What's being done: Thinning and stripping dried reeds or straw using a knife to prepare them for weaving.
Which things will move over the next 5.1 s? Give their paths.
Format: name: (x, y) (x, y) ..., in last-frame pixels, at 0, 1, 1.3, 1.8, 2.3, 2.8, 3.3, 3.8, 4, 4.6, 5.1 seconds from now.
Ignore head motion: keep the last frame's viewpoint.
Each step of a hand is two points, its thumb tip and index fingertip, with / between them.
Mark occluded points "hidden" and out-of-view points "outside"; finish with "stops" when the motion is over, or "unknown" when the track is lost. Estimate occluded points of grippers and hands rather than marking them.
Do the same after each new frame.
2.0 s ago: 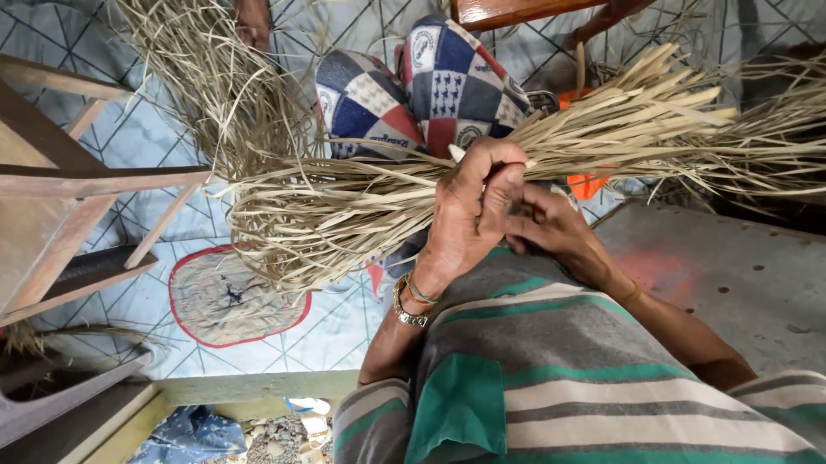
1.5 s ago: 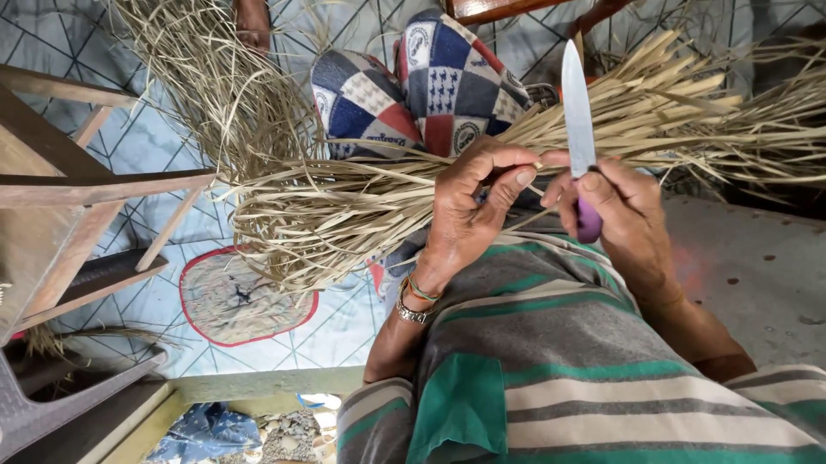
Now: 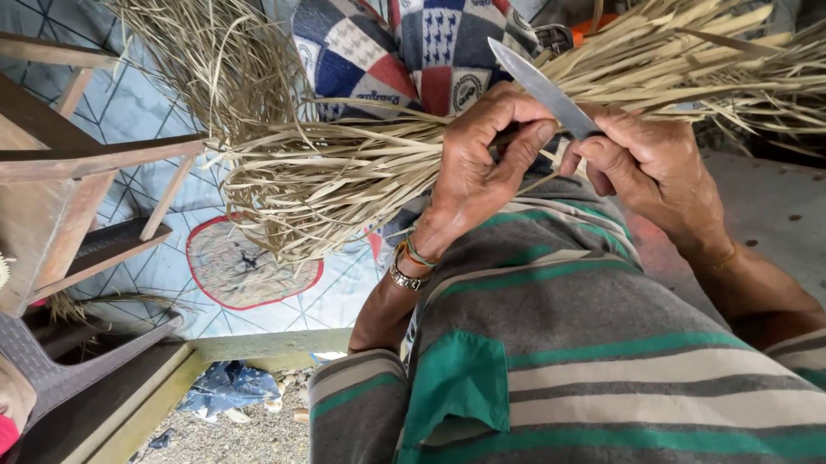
knife with purple handle: (568, 113) (557, 89) (578, 83) (576, 94) (580, 97) (577, 104) (546, 120) (603, 97) (596, 97) (579, 101) (572, 103)
single dried reed strip: (547, 174) (553, 160) (553, 155) (551, 159) (553, 159) (552, 156) (547, 163) (568, 152) (566, 155) (559, 123) (555, 131)
left hand: (547, 126)/(552, 120) (543, 123)/(547, 107) (548, 120)/(559, 98) (551, 122)/(561, 101) (555, 121)/(565, 104) (555, 126)/(563, 107) (548, 124)/(552, 119) (558, 148)/(559, 133) (557, 150)/(555, 139) (566, 124)/(542, 142) (543, 122)/(547, 139)
right hand: (587, 147)/(554, 104) (579, 126)/(551, 81) (587, 114)/(557, 125) (585, 124)/(556, 119) (592, 124)/(562, 125) (588, 131)/(560, 132) (558, 144)/(562, 97) (576, 141)/(571, 138) (569, 137)/(568, 149) (549, 125)/(571, 146) (559, 126)/(554, 135)

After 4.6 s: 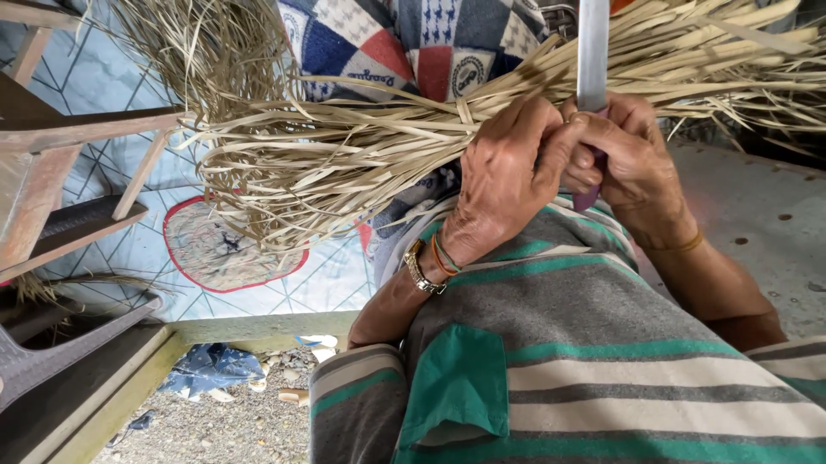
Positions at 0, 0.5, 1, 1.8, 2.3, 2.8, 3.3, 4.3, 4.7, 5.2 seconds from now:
knife with purple handle: (591, 97) (579, 97) (583, 95) (602, 100) (621, 94) (666, 82) (687, 77) (776, 78) (640, 91) (741, 80)
single dried reed strip: (568, 121) (560, 127) (555, 133) (566, 143) (554, 167) (529, 172) (493, 187) (585, 124) (570, 124) (596, 134)
left hand: (578, 124)/(549, 141) (549, 118)/(552, 137) (548, 120)/(539, 136) (563, 142)/(524, 156) (531, 174)/(515, 183) (455, 216)/(452, 218) (361, 243)/(363, 243) (543, 127)/(547, 113) (562, 130)/(562, 116) (568, 135)/(563, 125)
right hand: (556, 122)/(578, 146) (564, 121)/(557, 130) (561, 123)/(556, 132) (573, 129)/(576, 150) (585, 129)/(588, 150) (617, 117)/(631, 165) (648, 107)/(650, 141) (698, 104)/(686, 107) (594, 109)/(580, 117) (675, 90)/(679, 114)

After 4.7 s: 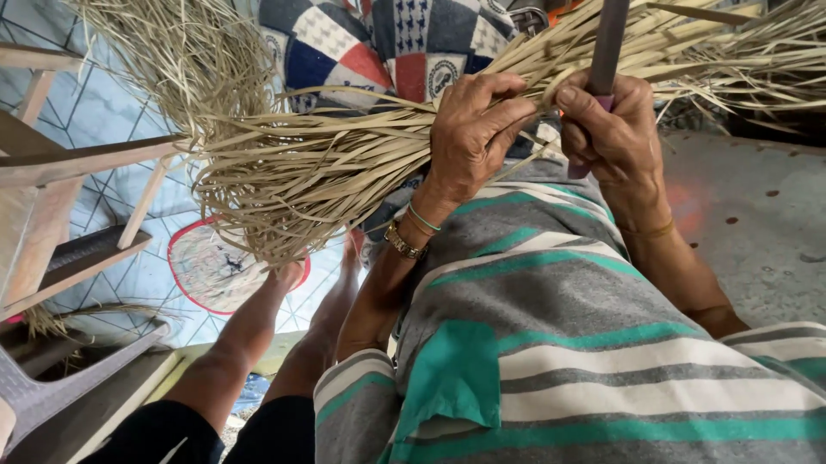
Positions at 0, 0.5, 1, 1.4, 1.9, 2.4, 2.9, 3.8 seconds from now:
knife with purple handle: (603, 71) (701, 54) (691, 64) (686, 70) (682, 75) (812, 21) outside (785, 37)
single dried reed strip: (542, 110) (570, 118) (536, 146) (536, 142) (548, 169) (598, 171) (662, 184) (662, 159)
left hand: (535, 116)/(534, 103) (541, 120)/(536, 111) (497, 125)/(505, 126) (506, 131)/(514, 130) (535, 145)/(523, 111) (566, 193)/(575, 182) (599, 195)/(607, 189) (596, 153)/(600, 166)
right hand: (562, 92)/(551, 102) (640, 70)/(647, 93) (635, 101)/(641, 94) (623, 92)/(614, 99) (673, 86)/(684, 91) (781, 10)/(771, 19) outside/(801, 41) (720, 69)/(686, 77)

